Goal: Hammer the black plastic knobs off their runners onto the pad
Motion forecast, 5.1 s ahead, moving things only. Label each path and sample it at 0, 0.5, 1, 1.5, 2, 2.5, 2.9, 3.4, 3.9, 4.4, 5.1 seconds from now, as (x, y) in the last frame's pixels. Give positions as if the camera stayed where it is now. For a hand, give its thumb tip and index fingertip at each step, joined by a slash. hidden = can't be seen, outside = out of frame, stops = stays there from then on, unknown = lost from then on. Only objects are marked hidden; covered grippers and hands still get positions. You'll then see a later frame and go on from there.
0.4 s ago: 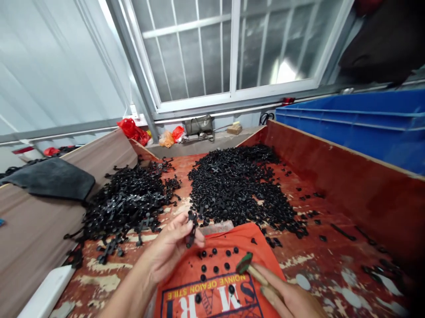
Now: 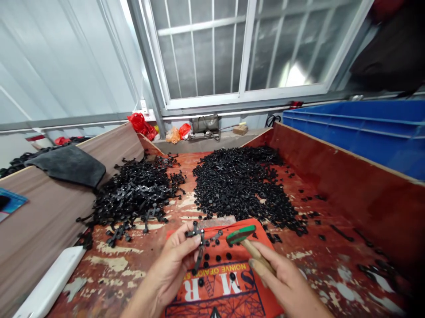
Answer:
green-headed hammer with wooden handle: (252, 250) (230, 254) (234, 255) (237, 253) (249, 263) (243, 248) (245, 251) (219, 247) (227, 253) (225, 283) (245, 284)
black cross-shaped plastic runner: (199, 238) (204, 264) (213, 280) (210, 261) (183, 250) (198, 239) (190, 241) (205, 270) (220, 290) (221, 302) (177, 285)
left hand: (203, 236)/(200, 231) (218, 265)/(207, 237) (207, 264)/(224, 268) (209, 259)/(213, 256) (186, 250)/(181, 263) (201, 241)/(198, 248) (196, 243)/(192, 251) (216, 277)/(205, 271) (203, 283)/(201, 269) (221, 293)/(220, 308) (186, 281)/(182, 301)
right hand: (250, 255)/(239, 239) (226, 275)/(221, 261) (222, 272)/(226, 268) (221, 270)/(228, 273) (247, 274)/(239, 266) (241, 259)/(234, 249) (243, 261)/(235, 252) (218, 260)/(215, 260) (225, 267)/(227, 274) (232, 303)/(232, 306) (246, 301)/(241, 299)

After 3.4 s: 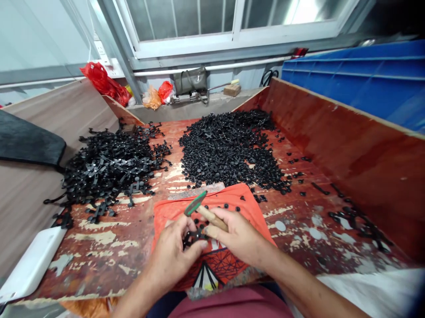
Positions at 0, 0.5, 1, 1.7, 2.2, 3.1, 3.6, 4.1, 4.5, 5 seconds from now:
green-headed hammer with wooden handle: (208, 215) (216, 218) (214, 244) (232, 242) (224, 259) (213, 243) (215, 238) (204, 246) (203, 245) (216, 233)
black cross-shaped plastic runner: (194, 237) (209, 251) (210, 260) (166, 252) (180, 243) (180, 246) (181, 249) (180, 249) (183, 245) (171, 250)
left hand: (204, 240)/(194, 237) (192, 247)/(190, 234) (210, 253)/(209, 263) (174, 248)/(173, 264) (186, 238)/(180, 256) (187, 240)/(184, 257) (186, 241)/(185, 258) (184, 242)/(184, 259) (182, 242)/(182, 258) (174, 234)/(177, 246)
right hand: (206, 227)/(203, 227) (214, 231)/(216, 237) (220, 259)/(220, 262) (234, 256)/(228, 255) (234, 270)/(230, 273) (223, 255)/(206, 236) (222, 248)/(205, 226) (214, 258)/(197, 237) (216, 255)/(199, 234) (221, 242)/(207, 226)

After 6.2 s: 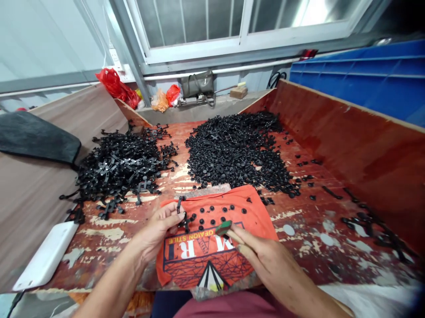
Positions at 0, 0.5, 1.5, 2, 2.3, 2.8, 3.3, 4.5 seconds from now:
green-headed hammer with wooden handle: (233, 234) (233, 237) (232, 237) (215, 215) (208, 208) (201, 212) (215, 204) (206, 207)
left hand: (189, 215)/(183, 215) (196, 211)/(185, 206) (197, 213)/(185, 208) (197, 214)/(186, 208) (196, 212)/(187, 208) (193, 211)/(184, 208) (190, 210)/(182, 206) (196, 212)/(187, 207)
right hand: (241, 243)/(226, 225) (241, 245)/(227, 230) (241, 245)/(226, 230) (226, 225)/(211, 208) (216, 217)/(201, 199) (210, 219)/(196, 203) (220, 208)/(206, 196) (215, 216)/(202, 199)

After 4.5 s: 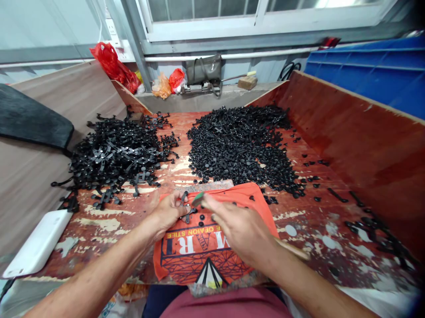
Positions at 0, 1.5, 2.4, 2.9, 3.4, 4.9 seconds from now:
green-headed hammer with wooden handle: (208, 205) (237, 209) (233, 207) (214, 203) (212, 204) (188, 243)
black cross-shaped plastic runner: (185, 206) (195, 196) (193, 194) (191, 194) (192, 195) (120, 219)
left hand: (197, 209)/(187, 203) (204, 198)/(195, 194) (203, 199)/(192, 195) (202, 198)/(192, 194) (202, 197)/(192, 194) (129, 227)/(121, 213)
right hand: (217, 214)/(204, 196) (242, 215)/(229, 200) (237, 214)/(225, 197) (221, 212)/(209, 195) (219, 210)/(206, 193) (198, 238)/(195, 242)

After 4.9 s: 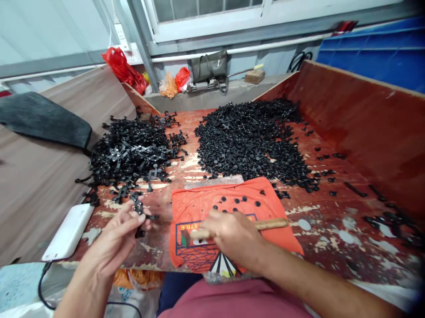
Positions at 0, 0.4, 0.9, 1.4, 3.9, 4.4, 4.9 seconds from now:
green-headed hammer with wooden handle: (201, 233) (194, 226) (225, 260) (231, 259) hidden (277, 206) (255, 204)
black cross-shaped plastic runner: (139, 209) (145, 216) (184, 202) (190, 203) hidden hidden hidden
black cross-shaped plastic runner: hidden hidden hidden hidden (229, 145) (230, 184) (234, 206)
left hand: (148, 217)/(140, 204) (157, 221)/(141, 215) (200, 211)/(188, 201) (208, 211)/(194, 203) (236, 150)/(237, 145) (226, 173)/(221, 164) (230, 192)/(226, 190)
right hand: (211, 229)/(209, 233) (206, 222)/(205, 224) (232, 247)/(223, 241) (245, 253)/(235, 253) unknown

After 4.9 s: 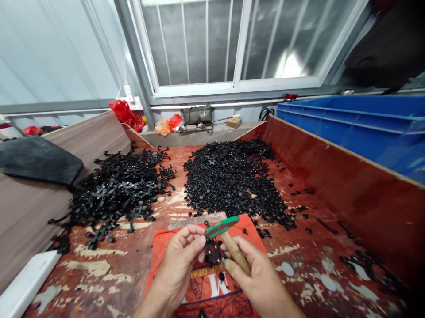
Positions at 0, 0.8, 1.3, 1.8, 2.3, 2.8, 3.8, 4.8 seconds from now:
green-headed hammer with wooden handle: (232, 247) (248, 243) (244, 245) (250, 258) (246, 274) (248, 275) (240, 271) (220, 244)
black cross-shaped plastic runner: (212, 251) (221, 244) (218, 250) (184, 259) (174, 261) (158, 271) (191, 251) (192, 252)
left hand: (207, 236)/(205, 233) (199, 244)/(195, 229) (197, 236)/(199, 229) (191, 237)/(185, 251) (179, 243)/(178, 245) (163, 249)/(164, 254) (195, 248)/(189, 265) (193, 248)/(186, 264)
right hand: (226, 262)/(219, 251) (230, 252)/(233, 244) (229, 260)/(231, 248) (242, 268)/(234, 255) (240, 284)/(235, 281) (243, 284)/(236, 276) (242, 283)/(236, 281) (225, 254)/(212, 231)

